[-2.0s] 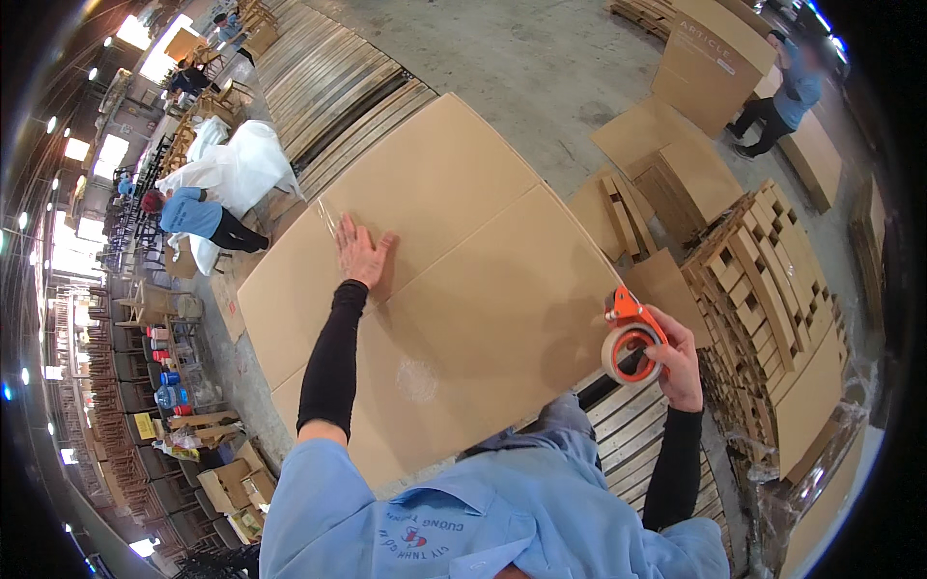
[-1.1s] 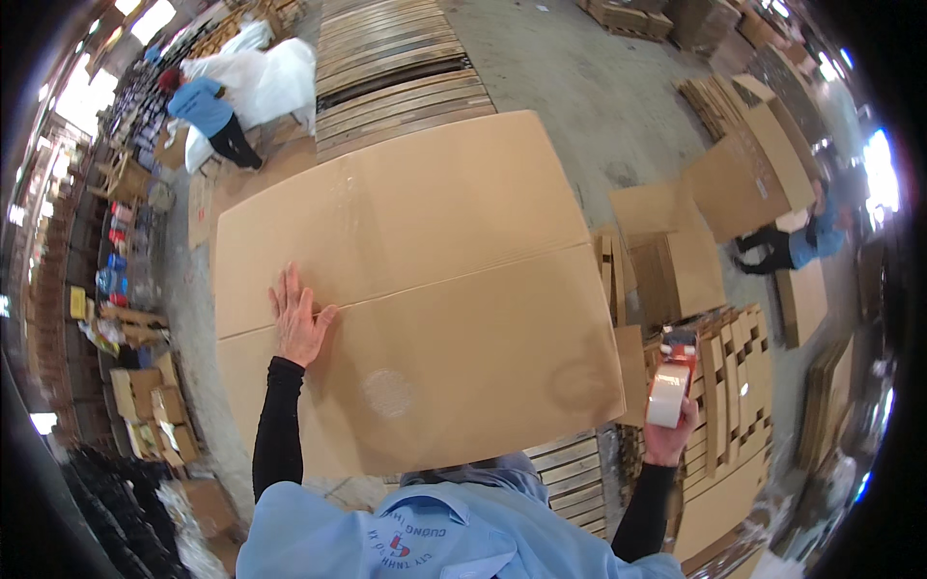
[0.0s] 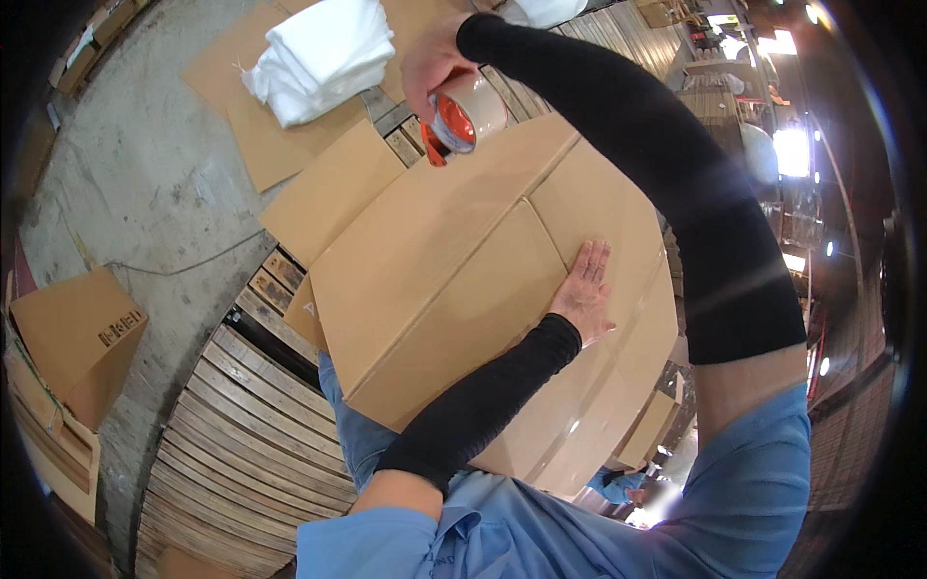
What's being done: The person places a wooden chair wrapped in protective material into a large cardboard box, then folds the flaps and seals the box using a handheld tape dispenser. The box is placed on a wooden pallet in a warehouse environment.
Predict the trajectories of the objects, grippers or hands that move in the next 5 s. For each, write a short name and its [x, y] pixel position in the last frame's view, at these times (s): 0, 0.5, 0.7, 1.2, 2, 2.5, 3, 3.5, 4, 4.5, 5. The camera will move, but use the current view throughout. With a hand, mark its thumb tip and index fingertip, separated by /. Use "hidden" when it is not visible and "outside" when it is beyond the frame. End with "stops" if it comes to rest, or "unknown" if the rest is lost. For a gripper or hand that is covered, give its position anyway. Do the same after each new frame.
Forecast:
orange tape dispenser: [458, 119] [493, 157] [534, 156] [661, 312] [641, 421] [636, 421] [623, 420] [607, 422] [601, 422] [609, 420] [556, 425]
left hand: [611, 323]/[596, 283] [613, 330]/[601, 287] [608, 329]/[598, 286] [593, 331]/[600, 290] [586, 407]/[570, 368] [578, 411]/[565, 376] [573, 411]/[560, 376] [594, 444]/[600, 416] [591, 436]/[597, 414] [592, 438]/[595, 415] [590, 435]/[590, 401]
right hand: [435, 127]/[438, 121] [461, 159]/[471, 157] [493, 147]/[504, 151] [673, 317]/[655, 285] [638, 434]/[641, 425] [635, 431]/[636, 425] [623, 432]/[625, 426] [605, 435]/[609, 426] [596, 437]/[604, 427] [607, 434]/[608, 423] [557, 429]/[560, 419]

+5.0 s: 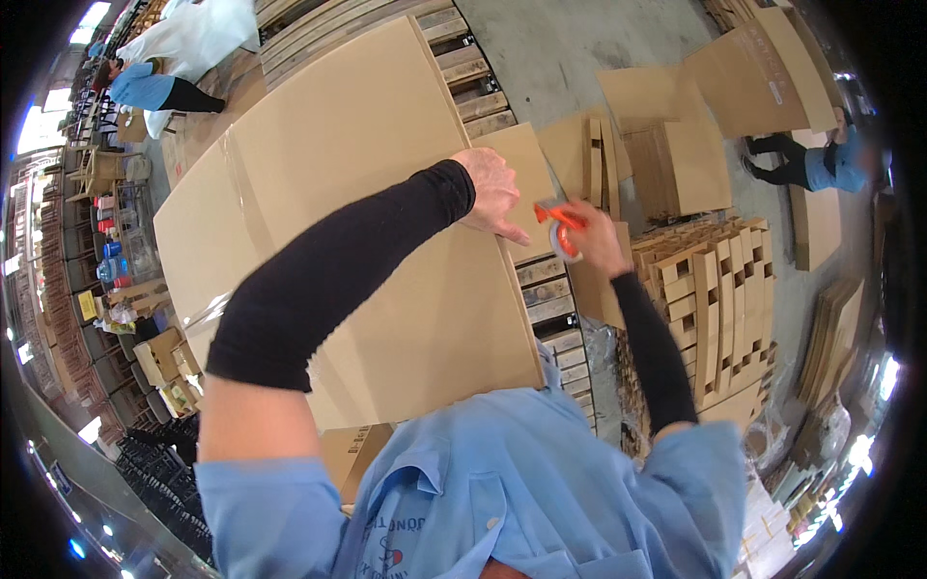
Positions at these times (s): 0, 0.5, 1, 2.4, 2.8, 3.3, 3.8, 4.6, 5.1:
orange tape dispenser: [562, 230] [603, 356] [610, 247] [584, 280] [549, 292] [592, 276] [625, 264] [380, 92] [504, 93]
left hand: [521, 243]/[477, 204] [488, 249]/[458, 231] [344, 356]/[328, 355] [553, 350]/[508, 314] [540, 352]/[500, 308] [541, 356]/[499, 301] [477, 333]/[428, 296] [471, 176]/[432, 174] [469, 182]/[433, 181]
right hand: [569, 234]/[560, 217] [606, 358]/[608, 344] [626, 258]/[622, 224] [612, 290]/[593, 289] [576, 295]/[564, 293] [574, 277]/[567, 271] [642, 275]/[636, 242] [395, 96]/[362, 86] [513, 92]/[485, 91]

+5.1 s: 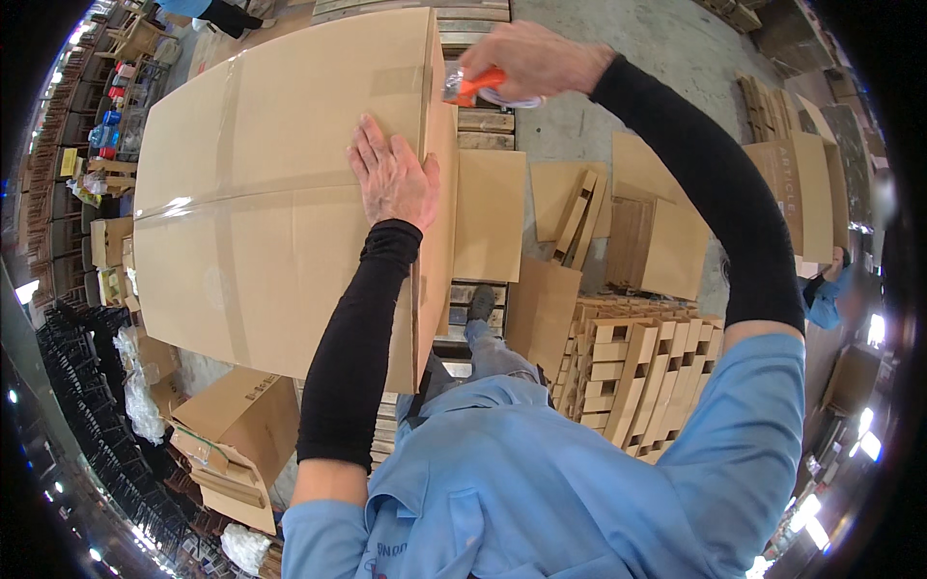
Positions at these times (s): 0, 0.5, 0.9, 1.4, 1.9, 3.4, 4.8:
orange tape dispenser: [485, 85] [489, 112] [490, 146] [570, 405] [478, 385] [421, 78] [426, 358]
left hand: [425, 158]/[393, 146] [451, 166]/[441, 103] [436, 187]/[429, 120] [546, 301]/[545, 285] [466, 305]/[452, 304] [443, 16]/[434, 7] [432, 6]/[427, 6]
right hand: [493, 87]/[470, 79] [505, 119]/[483, 108] [488, 146]/[490, 144] [568, 422]/[589, 398] [473, 415]/[473, 397] [414, 104]/[423, 88] [415, 398]/[416, 366]

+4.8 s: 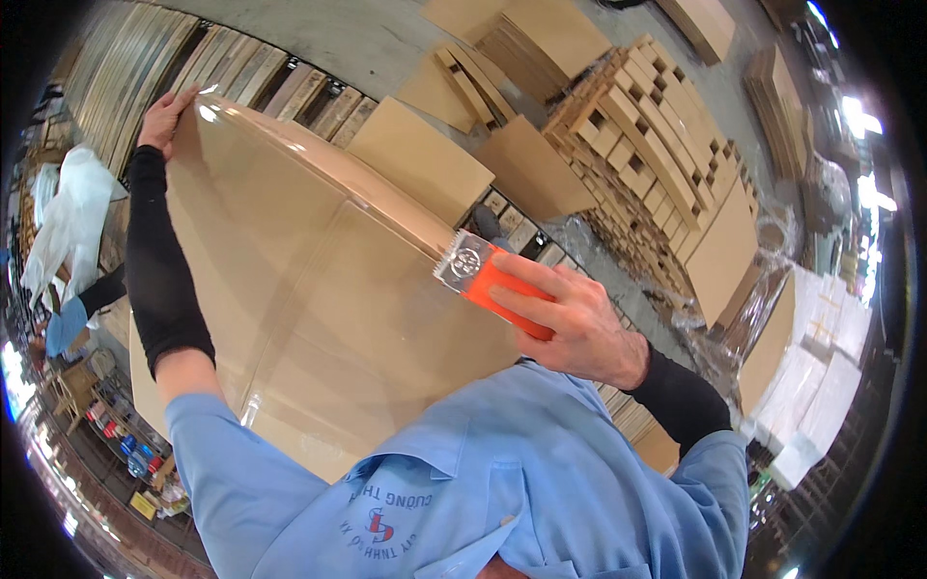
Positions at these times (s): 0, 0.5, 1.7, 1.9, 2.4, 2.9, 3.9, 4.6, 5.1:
orange tape dispenser: [495, 284] [573, 356] [575, 365] [565, 357] [614, 242] [572, 273] [565, 283] [575, 305] [581, 306]
left hand: [186, 93]/[185, 99] [168, 91]/[174, 90] [155, 97]/[163, 92] [162, 93]/[167, 89] [268, 177]/[253, 148] [220, 111]/[214, 108] [428, 279]/[391, 263] [537, 339]/[505, 316] [518, 353]/[508, 323]
right hand: [526, 323]/[496, 298] [590, 387]/[578, 366] [593, 397]/[577, 374] [583, 385]/[566, 371] [627, 258]/[626, 227] [587, 282]/[581, 254] [575, 289]/[571, 265] [584, 312]/[583, 291] [587, 312]/[588, 292]

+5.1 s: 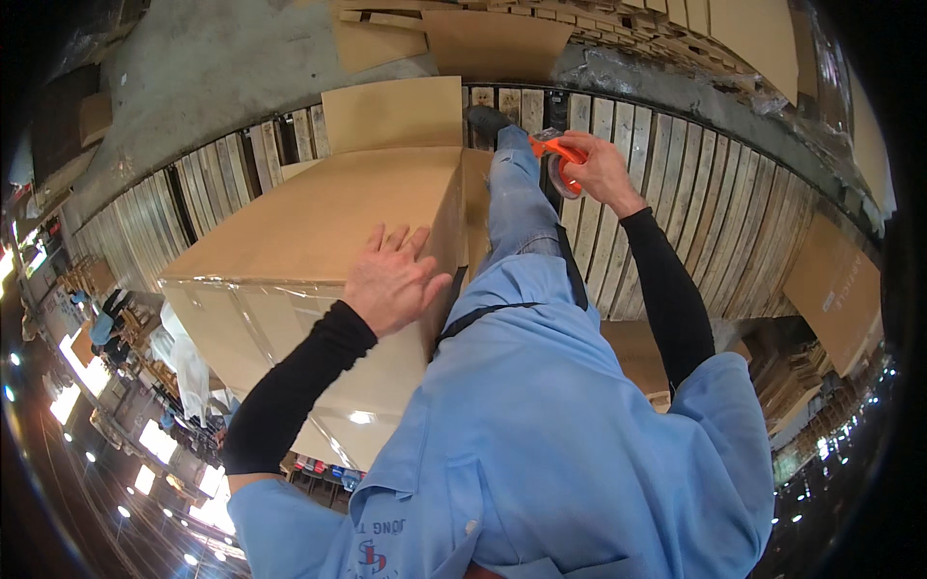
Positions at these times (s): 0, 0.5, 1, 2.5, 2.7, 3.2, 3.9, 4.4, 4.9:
orange tape dispenser: [559, 164] [565, 167] [559, 162] [552, 154] [550, 148] [573, 172] [592, 162] [563, 116] [357, 49]
left hand: [434, 282]/[419, 252] [445, 311]/[439, 280] [485, 299]/[459, 291] [219, 269]/[208, 272] [298, 271]/[274, 269] [350, 264]/[336, 240] [389, 276]/[391, 252] [479, 254]/[452, 258] [413, 427]/[414, 440]
right hand: [569, 167]/[560, 142] [574, 170]/[565, 146] [569, 164]/[559, 141] [561, 150]/[553, 130] [558, 145]/[550, 126] [583, 169]/[578, 149] [600, 159]/[593, 143] [569, 112]/[556, 97] [372, 52]/[354, 32]

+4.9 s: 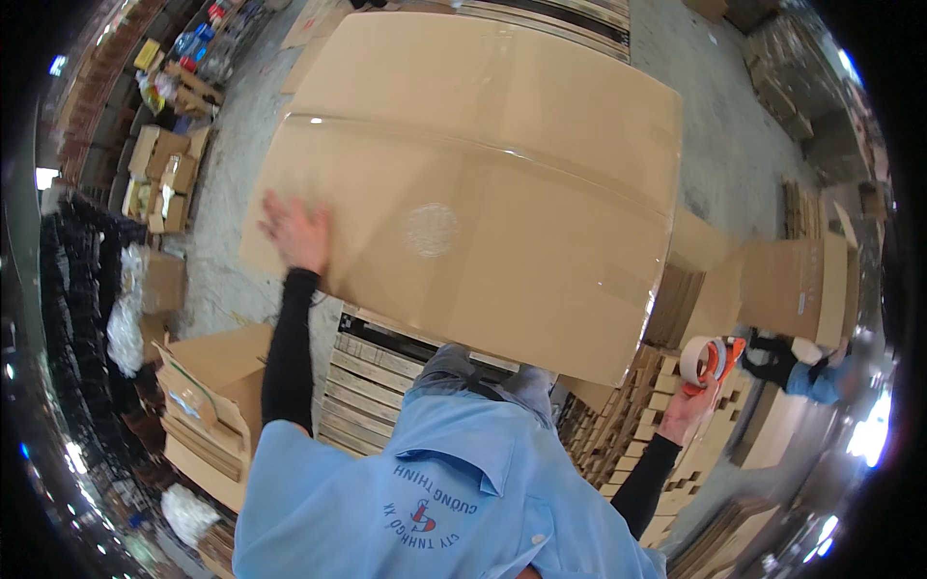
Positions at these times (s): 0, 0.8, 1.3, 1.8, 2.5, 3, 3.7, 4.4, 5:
orange tape dispenser: [710, 363] [637, 269] [618, 323] [582, 329] [255, 170] [279, 178] [262, 170] [308, 194] hidden
large cardboard box: [478, 188] [474, 184] [477, 181] [454, 186] [392, 191] stops
left hand: [329, 210]/[300, 200] [278, 200]/[265, 188] [299, 181]/[285, 170] [338, 192]/[334, 178] [368, 253]/[368, 216] [384, 219]/[377, 187] [370, 228]/[370, 210] [319, 244]/[320, 210] [334, 258]/[344, 226]
right hand: [707, 375]/[715, 363] [638, 283]/[661, 264] [626, 342]/[642, 324] [582, 351]/[610, 320] [250, 170]/[256, 162] [273, 181]/[282, 176] [257, 162]/[267, 159] [311, 216]/[296, 198] [275, 194]/[278, 189]

